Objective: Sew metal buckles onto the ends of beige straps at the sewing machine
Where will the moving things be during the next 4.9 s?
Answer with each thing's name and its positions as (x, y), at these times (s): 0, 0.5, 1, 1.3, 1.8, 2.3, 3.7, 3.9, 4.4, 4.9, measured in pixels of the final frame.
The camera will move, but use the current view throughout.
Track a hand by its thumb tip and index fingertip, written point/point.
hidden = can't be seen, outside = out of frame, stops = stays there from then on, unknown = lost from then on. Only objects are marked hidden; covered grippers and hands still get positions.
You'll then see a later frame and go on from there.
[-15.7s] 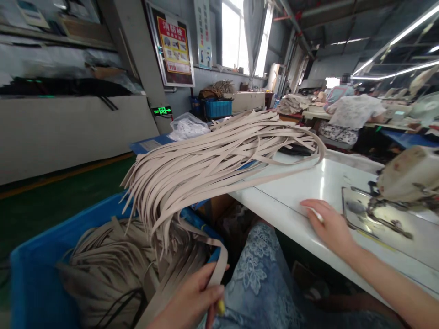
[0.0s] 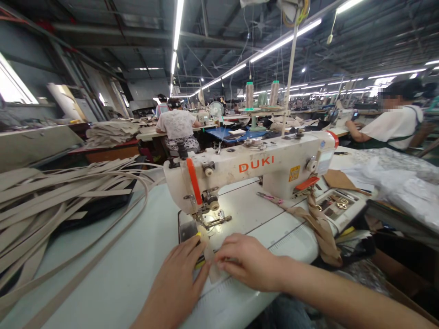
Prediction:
beige strap: (211, 258) (206, 241) (203, 231) (203, 228) (202, 229) (203, 229) (194, 233) (196, 233) (202, 232) (201, 231)
left hand: (207, 260)/(207, 245) (202, 255)/(206, 243) (197, 244)/(203, 236) (197, 239)/(203, 232) (197, 236)/(202, 229) (198, 233)/(202, 228) (185, 239)/(187, 240) (190, 237)/(195, 236) (194, 237)/(204, 233) (193, 237)/(203, 233)
right hand: (220, 271)/(214, 273) (212, 253)/(215, 252) (207, 236)/(210, 236) (208, 234)/(207, 234) (209, 234)/(209, 235) (209, 234)/(211, 236) (208, 235)/(206, 235) stops

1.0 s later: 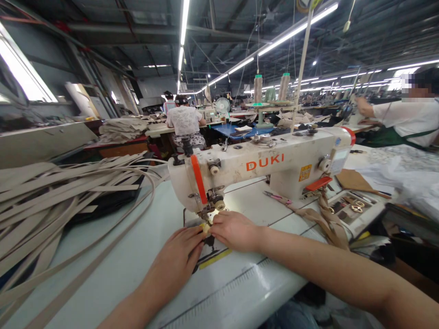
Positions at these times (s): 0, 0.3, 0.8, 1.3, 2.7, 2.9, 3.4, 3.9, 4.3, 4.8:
beige strap: (208, 229) (207, 226) (206, 228) (207, 227) (198, 231) (200, 231) (206, 230) (205, 230) (206, 227) (206, 225)
left hand: (201, 243)/(208, 235) (201, 238)/(208, 231) (202, 235)/(206, 227) (203, 231)/(206, 227) (189, 238)/(191, 238) (194, 236)/(200, 234) (199, 235)/(208, 231) (198, 235)/(208, 231) (197, 234)/(207, 230) (197, 231)/(206, 228)

